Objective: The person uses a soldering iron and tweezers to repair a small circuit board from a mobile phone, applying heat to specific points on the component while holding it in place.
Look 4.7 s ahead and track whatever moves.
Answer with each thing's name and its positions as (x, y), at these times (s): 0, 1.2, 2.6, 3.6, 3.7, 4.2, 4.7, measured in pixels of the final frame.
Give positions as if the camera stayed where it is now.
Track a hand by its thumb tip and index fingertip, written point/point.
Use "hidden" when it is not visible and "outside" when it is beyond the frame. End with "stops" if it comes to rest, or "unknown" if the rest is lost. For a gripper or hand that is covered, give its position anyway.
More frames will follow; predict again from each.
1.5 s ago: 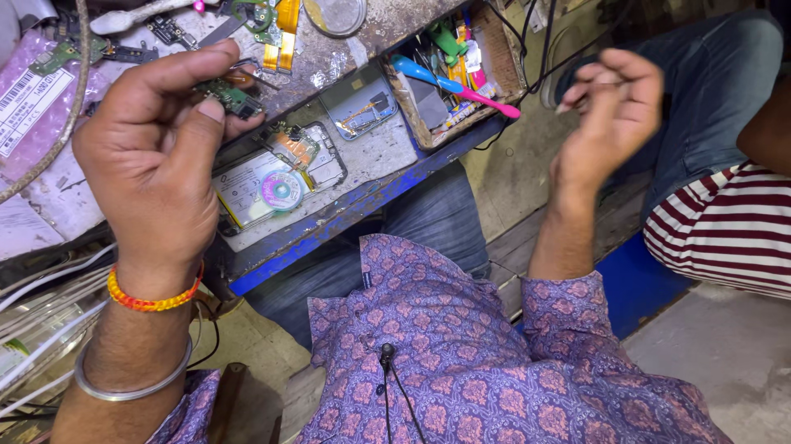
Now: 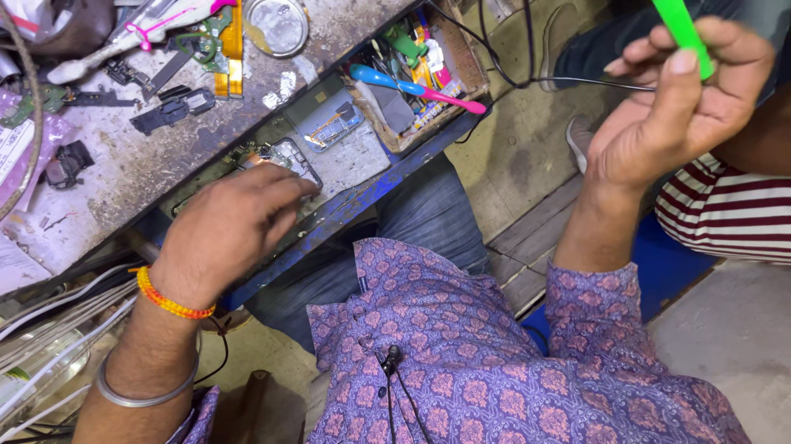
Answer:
green-handled soldering iron: (681, 30) (518, 17) (541, 28) (384, 37) (353, 90) hidden hidden
left hand: (297, 217)/(309, 192) (420, 149)/(424, 118) (460, 74)/(424, 24) (385, 36)/(399, 20) (320, 92)/(356, 85) outside (232, 417)/(263, 426)
right hand: (682, 51)/(700, 36) (541, 38)/(536, 19) (539, 59)/(534, 38) (501, 18)/(510, 14) (509, 13)/(519, 6) unknown

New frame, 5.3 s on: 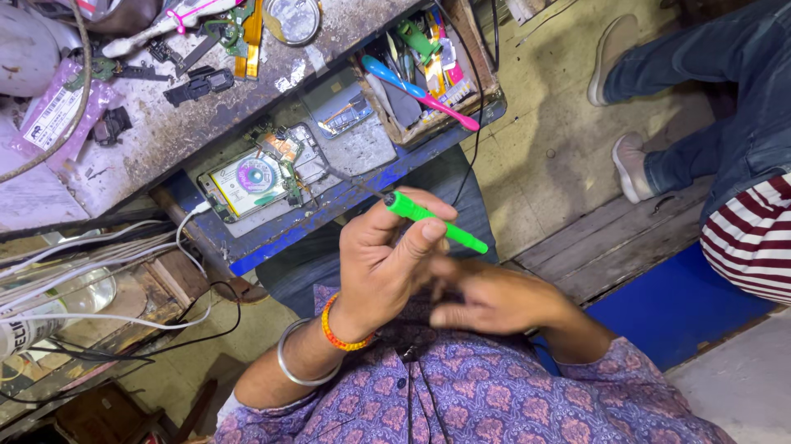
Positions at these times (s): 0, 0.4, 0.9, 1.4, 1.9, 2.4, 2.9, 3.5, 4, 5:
green-handled soldering iron: (423, 216) (520, 195) (748, 175) (662, 131) (412, 183) (364, 206) (364, 195) (353, 190) (348, 202) (342, 206)
round spool of desoldering wick: (255, 175) (255, 175) (255, 175) (255, 175) (255, 175) (259, 207) (264, 265) (326, 244) (326, 241) (327, 235)
left hand: (435, 227)/(444, 217) (471, 220)/(470, 188) (481, 164)/(488, 140) (419, 187)/(424, 155) (257, 267)/(245, 267) (252, 226)/(206, 209) (257, 261)/(237, 252) (290, 241)/(279, 225) (284, 233)/(282, 222) (283, 231)/(280, 218)
right hand: (439, 327)/(416, 271) (610, 236)/(556, 208) outside/(754, 218) (713, 166)/(662, 139) (409, 182)/(417, 161) (350, 210)/(366, 185) (354, 201)/(364, 175) (341, 198)/(355, 172) (332, 208)/(347, 190) (318, 210)/(335, 191)

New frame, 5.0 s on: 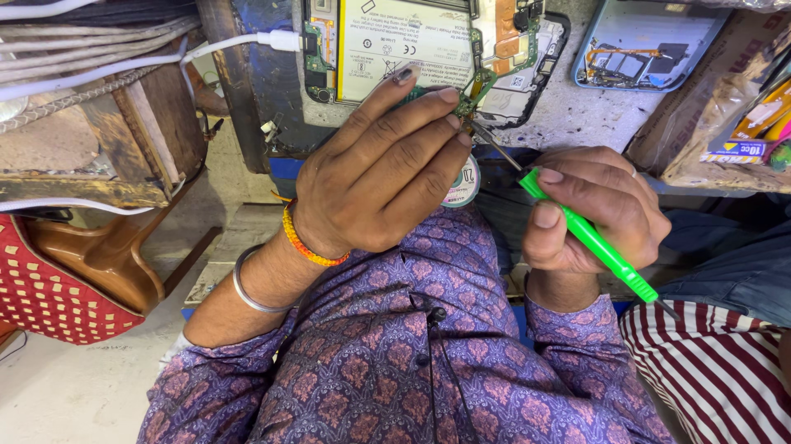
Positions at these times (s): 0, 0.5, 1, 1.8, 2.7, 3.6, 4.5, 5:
small green circuit board: (465, 102) (463, 105) (459, 107) (453, 109) (446, 109) (449, 100) (452, 97) (454, 94)
green-handled soldering iron: (571, 220) (569, 215) (568, 213) (568, 207) (583, 207) (573, 206) (565, 206) (532, 214)
round spool of desoldering wick: (455, 180) (478, 174) (483, 165) (468, 164) (442, 180) (447, 174) (448, 165) (450, 162)
left hand: (439, 159)/(453, 141) (443, 173)/(458, 158) (445, 171)/(463, 157) (450, 185)/(466, 174) (433, 178)/(440, 175) (429, 168)/(433, 164) (428, 164)/(429, 158) (429, 159)/(430, 154)
right hand: (539, 198)/(560, 174) (538, 189)/(557, 171) (537, 189)/(555, 169) (537, 181)/(554, 162) (560, 189)/(570, 165) (551, 190)/(569, 166) (534, 180)/(555, 164) (496, 189)/(520, 178)

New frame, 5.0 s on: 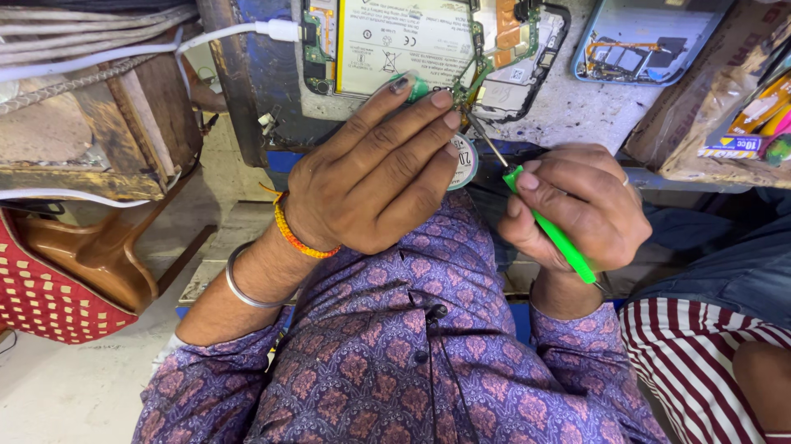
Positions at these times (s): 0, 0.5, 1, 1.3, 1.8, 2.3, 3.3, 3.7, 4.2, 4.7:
green-handled soldering iron: (538, 215) (514, 207) (515, 208) (514, 207) (515, 208) (519, 209) (521, 207) stops
right hand: (502, 190)/(526, 179) (488, 193)/(510, 182) (489, 193)/(511, 181) (487, 193)/(512, 181) (486, 194)/(511, 183) (493, 187)/(517, 181) (492, 189)/(518, 180) (494, 189)/(521, 182) stops

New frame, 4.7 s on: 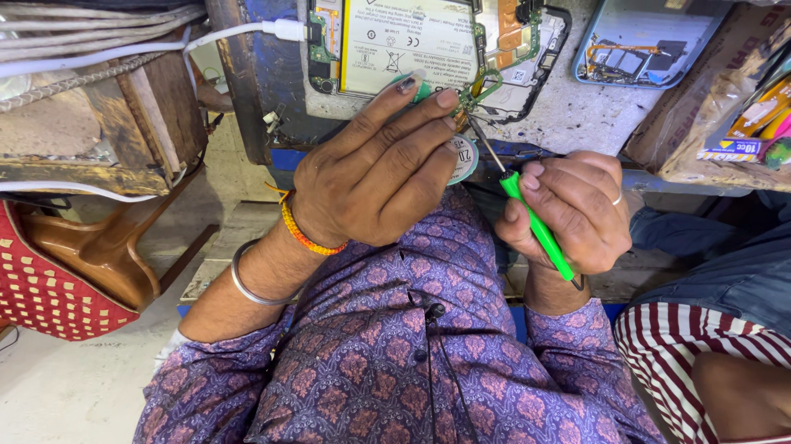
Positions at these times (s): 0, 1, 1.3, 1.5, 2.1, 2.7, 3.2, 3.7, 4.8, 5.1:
small green circuit board: (466, 96) (463, 99) (459, 95) (458, 93) (458, 91) (457, 92) (446, 96) stops
green-handled soldering iron: (529, 212) (529, 215) (528, 215) (527, 214) (527, 212) (538, 215) (571, 221) (559, 210) (578, 203) (587, 194)
round spool of desoldering wick: (455, 158) (452, 160) (446, 154) (445, 151) (447, 150) (441, 148) (400, 137) outside outside outside
left hand: (435, 154)/(435, 154) (435, 159)/(438, 155) (434, 167)/(440, 151) (435, 171)/(440, 150) (431, 167)/(439, 149) (432, 170)/(432, 151) (393, 157)/(390, 145) (376, 71)/outside outside/(515, 427) outside
right hand: (503, 191)/(526, 186) (504, 193)/(526, 184) (502, 195)/(524, 184) (502, 195)/(524, 184) (502, 191)/(524, 181) (517, 198)/(536, 181) (561, 211)/(573, 181) (545, 196)/(559, 172) (562, 185)/(574, 163) (575, 179)/(588, 154)

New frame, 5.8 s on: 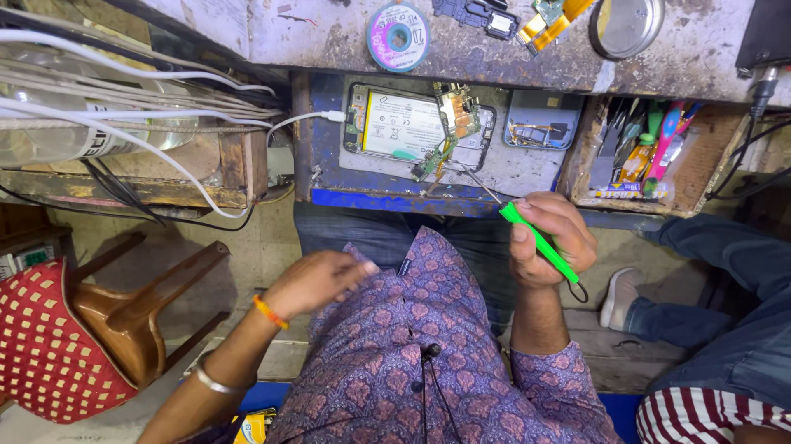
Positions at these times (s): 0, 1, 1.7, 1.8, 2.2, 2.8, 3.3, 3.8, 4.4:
small green circuit board: (431, 163) (433, 157) (410, 152) (413, 153) (530, 156) (636, 136) (547, 207) (615, 139) (517, 212)
green-handled soldering iron: (530, 234) (537, 256) (540, 256) (540, 259) (542, 251) (535, 253) (573, 251) (607, 257) outside
left hand: (373, 267)/(363, 280) (427, 178)/(423, 155) (413, 166)/(413, 138) (411, 164)/(417, 131) (521, 172)/(535, 154) (616, 161)/(632, 152) (542, 222)/(599, 179) (635, 173)/(711, 116) (525, 229)/(578, 216)
right hand: (517, 222)/(524, 205) (525, 233)/(527, 210) (529, 236)/(529, 211) (529, 236)/(530, 211) (538, 245)/(534, 216) (533, 248)/(530, 218) (553, 239)/(566, 217) (598, 254)/(606, 222) outside

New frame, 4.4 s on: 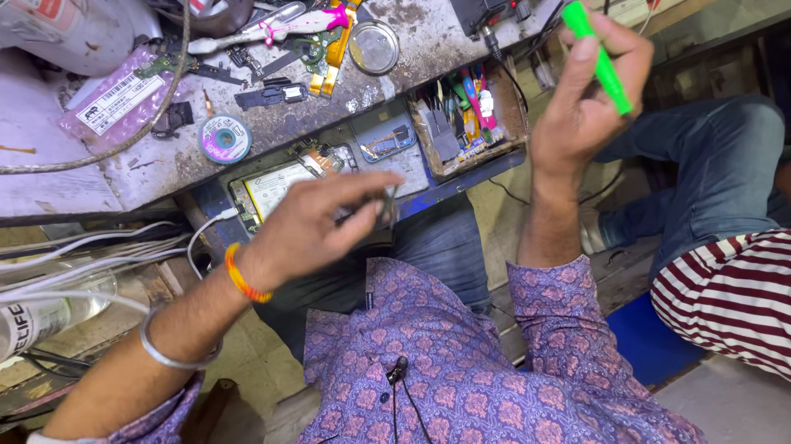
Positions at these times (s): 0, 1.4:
small green circuit board: (388, 207) (371, 153)
green-handled soldering iron: (593, 52) (546, 2)
left hand: (378, 216)/(401, 184) (357, 161)/(360, 119)
right hand: (583, 39)/(589, 19) (381, 180)/(412, 158)

